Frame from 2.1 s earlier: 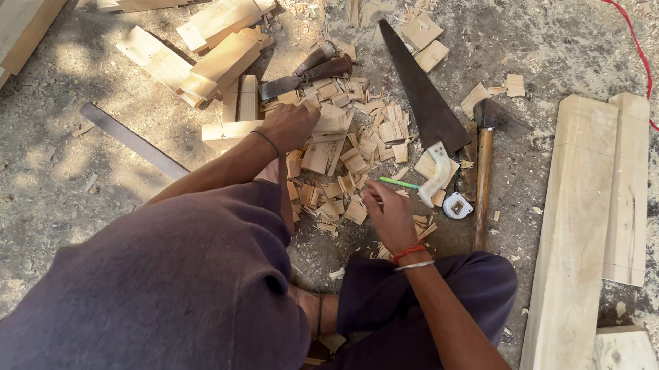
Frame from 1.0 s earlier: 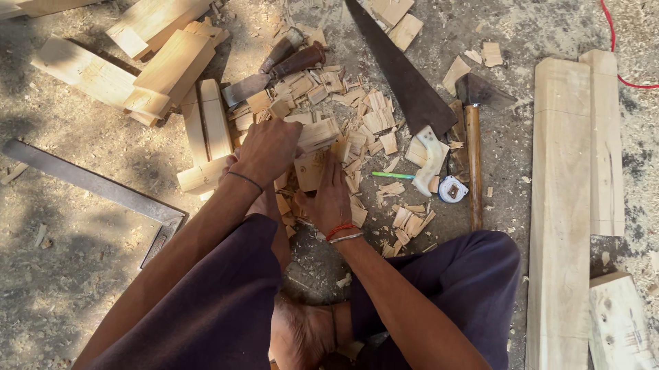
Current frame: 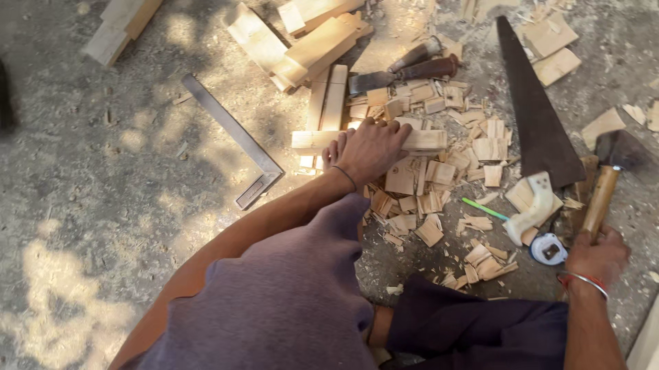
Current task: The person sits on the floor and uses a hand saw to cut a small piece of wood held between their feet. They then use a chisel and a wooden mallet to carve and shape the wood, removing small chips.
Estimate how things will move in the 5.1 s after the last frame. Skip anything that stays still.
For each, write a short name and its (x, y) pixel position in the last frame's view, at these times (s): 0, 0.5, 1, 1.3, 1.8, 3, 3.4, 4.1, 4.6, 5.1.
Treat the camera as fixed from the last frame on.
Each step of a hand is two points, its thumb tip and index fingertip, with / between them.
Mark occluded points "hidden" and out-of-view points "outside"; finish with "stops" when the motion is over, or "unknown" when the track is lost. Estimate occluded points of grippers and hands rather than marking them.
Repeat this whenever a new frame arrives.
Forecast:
adze hammer with wooden handle: (602, 193) (628, 194) (626, 193) (546, 252) (447, 267) (451, 272) (450, 271) (451, 270) (639, 249) outside
wide chisel with reddish-brown handle: (404, 74) (404, 74) (404, 74) (404, 74) (408, 74) (444, 94) (452, 86) (453, 82) (456, 99) (462, 104)
left hand: (409, 155)/(398, 134) (412, 156)/(397, 137) (408, 156)/(394, 137) (407, 157)/(389, 139) (434, 98)/(426, 84) (496, 75)/(453, 92) (498, 67)/(466, 85) (496, 86)/(477, 80) (493, 109)/(477, 88) (495, 117)/(482, 89)
right hand: (586, 235)/(600, 229) (627, 228)/(638, 224) (598, 216)/(602, 229) (530, 323)/(530, 337) (441, 316)/(441, 320) (435, 283)/(441, 300) (434, 283)/(438, 298) (444, 245)/(429, 255) outside (618, 107)/(625, 136)

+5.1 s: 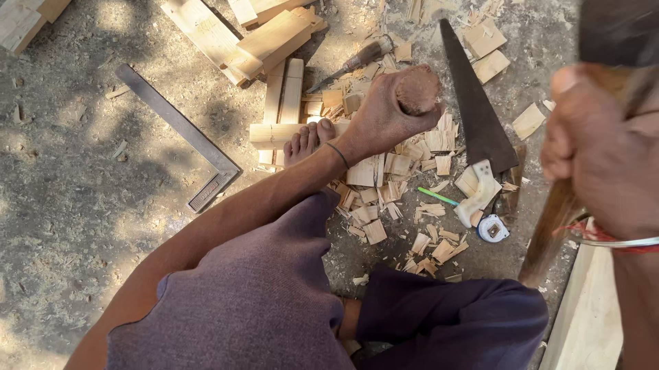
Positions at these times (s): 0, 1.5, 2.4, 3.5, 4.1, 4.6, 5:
adze hammer with wooden handle: (597, 128) (482, 120) (577, 196) (536, 121) (496, 153) (450, 156) (514, 237)
wide chisel with reddish-brown handle: (412, 100) (411, 89) (409, 97) (405, 104) (398, 106) (386, 113) (380, 130)
left hand: (441, 111)/(428, 86) (442, 100)/(430, 97) (435, 113)/(422, 105) (430, 120)/(420, 113) (424, 123)/(415, 113) (417, 131)/(410, 116) (408, 146)/(398, 136)
right hand: (540, 100)/(546, 125) (469, 101)/(492, 129) (556, 97)/(563, 132) (484, 137)/(491, 159) (469, 159)/(487, 183) (430, 162)/(445, 174) (481, 204)/(483, 226)

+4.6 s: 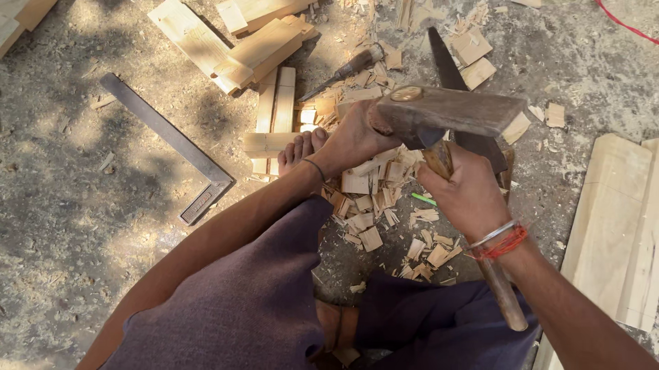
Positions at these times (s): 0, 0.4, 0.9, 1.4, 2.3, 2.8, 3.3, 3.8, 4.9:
adze hammer with wooden handle: (443, 162) (507, 241) (520, 246) (526, 256) (526, 253) (521, 245) (506, 221) (467, 146) (453, 155)
wide chisel with reddish-brown handle: (379, 121) (372, 139) (422, 108) (378, 86) (382, 86) (398, 81) (406, 85) (388, 109) (382, 124)
left hand: (410, 138)/(402, 124) (401, 153)/(391, 143) (433, 121)/(425, 114) (417, 71)/(407, 76) (419, 81)/(403, 72) (436, 87)/(420, 78) (439, 96)/(420, 89) (424, 112)/(413, 103) (415, 134)/(412, 118)
right hand: (424, 169)/(438, 180) (474, 209)/(477, 231) (491, 215)/(490, 239) (502, 222)/(495, 245) (502, 217)/(496, 241) (497, 210)/(493, 235) (472, 188)/(475, 215) (453, 131)/(465, 164) (442, 156)/(457, 171)

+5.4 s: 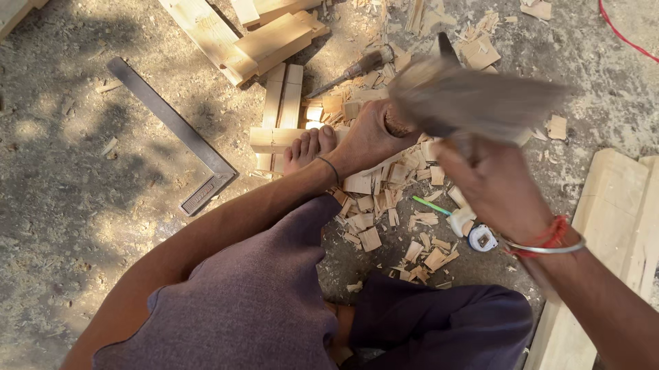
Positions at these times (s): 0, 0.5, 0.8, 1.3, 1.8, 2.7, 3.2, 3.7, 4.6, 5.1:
adze hammer with wooden handle: (468, 144) (567, 154) (435, 165) (500, 260) (510, 261) (517, 255) (516, 253) (517, 250) (501, 236) (469, 165)
wide chisel with reddish-brown handle: (396, 123) (395, 120) (379, 124) (385, 125) (365, 106) (383, 95) (382, 95) (391, 101) (408, 106) (397, 120)
left hand: (422, 137)/(417, 115) (415, 134)/(404, 127) (412, 143)/(412, 121) (420, 139)/(402, 118) (410, 122)/(400, 112) (418, 109)/(407, 89) (416, 106)/(408, 93) (421, 117)/(410, 90) (434, 126)/(420, 81) (424, 139)/(413, 95)
right hand: (457, 146)/(469, 167) (602, 124)/(552, 157) (415, 170)/(432, 194) (471, 227)/(471, 252) (482, 229)/(482, 254) (492, 222)/(490, 250) (490, 220)/(489, 247) (492, 218)/(491, 246) (476, 202)/(474, 225) (456, 154)/(467, 191)

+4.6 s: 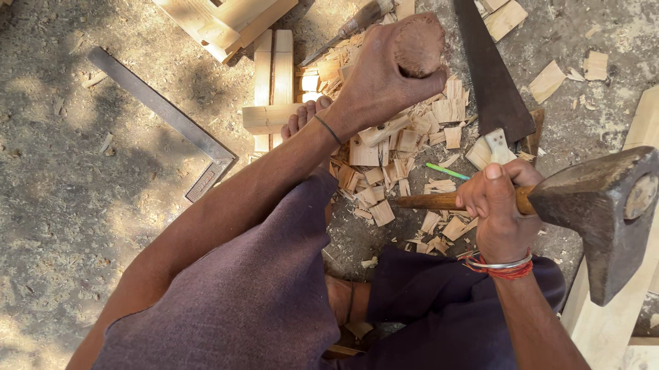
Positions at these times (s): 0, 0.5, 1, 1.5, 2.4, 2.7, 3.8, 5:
adze hammer with wooden handle: (525, 200) (484, 121) (474, 103) (457, 95) (512, 189) (532, 208) (523, 203) (545, 213)
wide chisel with reddish-brown handle: (412, 59) (400, 78) (396, 71) (385, 73) (379, 75) (417, 58) hidden (410, 39)
left hand: (443, 79)/(425, 27) (432, 96)/(417, 44) (436, 91)/(429, 68) (427, 95)/(422, 65) (417, 100)/(397, 74) (443, 79)/(421, 54) unknown
right hand: (495, 163)/(493, 189) (467, 110)/(482, 152) (467, 106)/(484, 126) (446, 115)/(461, 111) (454, 177)/(459, 181) (491, 188)/(494, 203) (492, 179)/(495, 189) (518, 186)/(514, 202)

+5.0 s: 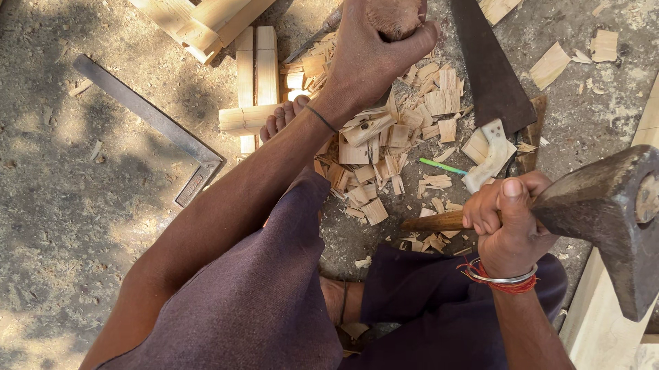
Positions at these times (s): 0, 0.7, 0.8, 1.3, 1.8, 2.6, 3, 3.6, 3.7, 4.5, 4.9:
adze hammer with wooden handle: (541, 211) (568, 179) (560, 162) (571, 135) (611, 133) (522, 217) (524, 219) (530, 219) (528, 218) (518, 139) (588, 161)
wide chisel with reddish-brown handle: (392, 29) (421, 51) (420, 51) (414, 68) (404, 64) (363, 38) (377, 51) (379, 54) (377, 51) (432, 58) (413, 77)
left hand: (436, 36)/(413, 8) (450, 67)/(431, 14) (449, 74)/(437, 26) (443, 85)/(433, 70) (432, 76)/(416, 58) (419, 54)/(401, 42) (424, 64)/(409, 65) (425, 68)/(411, 65) (425, 66)/(410, 64) (470, 90)/(472, 47) (420, 104)/(415, 84)
right hand: (511, 183)/(509, 199) (635, 112)/(604, 125) (589, 97)/(571, 109) (656, 16)/(623, 104) outside (493, 184)/(492, 207) (495, 184)/(491, 206) (502, 182)/(500, 208) (501, 183)/(499, 208) (473, 119)/(490, 126) (538, 130)/(530, 175)

